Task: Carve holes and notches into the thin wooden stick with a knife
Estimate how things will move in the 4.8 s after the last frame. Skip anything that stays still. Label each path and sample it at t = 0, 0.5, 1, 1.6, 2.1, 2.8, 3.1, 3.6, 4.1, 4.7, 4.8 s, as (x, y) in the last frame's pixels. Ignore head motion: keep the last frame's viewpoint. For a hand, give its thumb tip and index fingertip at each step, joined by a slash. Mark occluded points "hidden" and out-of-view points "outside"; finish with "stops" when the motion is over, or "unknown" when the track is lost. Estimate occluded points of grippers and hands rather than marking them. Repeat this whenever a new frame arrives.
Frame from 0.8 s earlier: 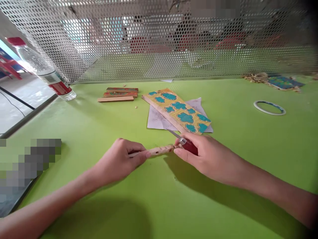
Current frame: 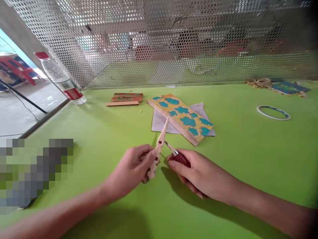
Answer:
thin notched wooden stick: (159, 145) (156, 148) (157, 149) (160, 150) (160, 151) (157, 146) (159, 144) (157, 141) (157, 145) (150, 142) (153, 142)
red-handled carving knife: (178, 156) (181, 158) (178, 157) (177, 157) (178, 158) (182, 164) (175, 153) (181, 162) (190, 144) (176, 157) (174, 160)
left hand: (160, 150)/(157, 164) (152, 149)/(147, 158) (155, 152)/(149, 160) (157, 156)/(150, 162) (155, 157)/(151, 161) (152, 151)/(149, 155) (152, 150)/(150, 154) (151, 150)/(149, 151) (153, 148)/(151, 156) (163, 154)/(159, 160) (165, 157)/(162, 160)
right hand: (169, 161)/(175, 170) (182, 161)/(182, 166) (181, 162)/(183, 169) (187, 164)/(186, 172) (179, 162)/(188, 174) (169, 153)/(182, 166) (173, 155)/(183, 168) (170, 150)/(175, 162) (179, 147)/(182, 146) (164, 162)/(177, 174) (163, 164)/(172, 176)

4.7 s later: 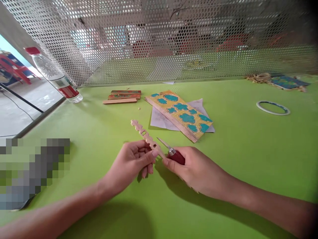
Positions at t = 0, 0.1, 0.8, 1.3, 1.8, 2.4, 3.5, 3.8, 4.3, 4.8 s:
thin notched wooden stick: (149, 139) (151, 139) (152, 147) (154, 146) (157, 147) (157, 146) (158, 145) (157, 146) (157, 140) (157, 134)
red-handled carving knife: (174, 155) (173, 157) (174, 154) (171, 154) (172, 157) (168, 152) (168, 154) (174, 154) (170, 153) (176, 149)
left hand: (161, 152)/(157, 158) (163, 154)/(161, 158) (148, 149)/(149, 151) (151, 149)/(148, 154) (150, 152)/(149, 156) (151, 153)/(148, 156) (151, 155)/(148, 156) (150, 153)/(149, 154) (147, 148)/(149, 148) (145, 145)/(146, 142)
right hand: (163, 160)/(176, 171) (161, 162)/(171, 174) (175, 159)/(174, 159) (179, 163)/(177, 164) (178, 162)/(181, 171) (185, 161)/(177, 164) (187, 163)/(178, 168) (171, 158)/(182, 170) (170, 156)/(175, 166) (168, 152)/(180, 163)

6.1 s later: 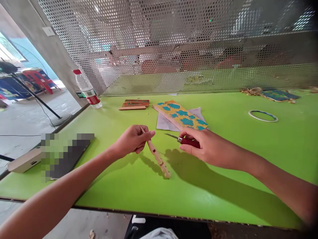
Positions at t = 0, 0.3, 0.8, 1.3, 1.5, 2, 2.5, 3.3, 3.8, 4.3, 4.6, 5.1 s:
thin notched wooden stick: (156, 154) (154, 157) (151, 159) (151, 160) (151, 159) (151, 161) (152, 161) (155, 161) stops
red-handled carving knife: (185, 141) (183, 147) (185, 145) (187, 143) (187, 142) (184, 147) (179, 159) (173, 160) (174, 158) (169, 161) (168, 162) (167, 164)
left hand: (157, 132)/(145, 141) (157, 133)/(147, 142) (155, 135)/(146, 145) (156, 136)/(148, 147) (156, 136)/(149, 147) (157, 139)/(148, 147) (157, 138)/(148, 147) (158, 136)/(152, 146) stops

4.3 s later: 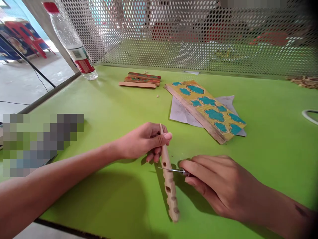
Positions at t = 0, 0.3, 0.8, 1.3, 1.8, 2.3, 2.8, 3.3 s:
thin notched wooden stick: (168, 173) (168, 172) (169, 176) (169, 176) (170, 178) (169, 179) (171, 182) (171, 181)
red-handled carving knife: (188, 173) (186, 174) (184, 176) (186, 176) (186, 178) (200, 166) (192, 179) (187, 178)
left hand: (176, 135)/(164, 146) (176, 136)/(164, 146) (175, 138)/(164, 148) (180, 139)/(164, 148) (180, 140)/(163, 151) (178, 140)/(165, 149) (182, 140)/(168, 149) (182, 140)/(167, 150)
right hand: (190, 179)/(182, 173) (188, 178)/(180, 171) (188, 180)/(180, 174) (190, 182)/(181, 173) (191, 184)/(182, 179) (196, 171)/(197, 181) (187, 182)/(193, 193) (190, 185)/(181, 180)

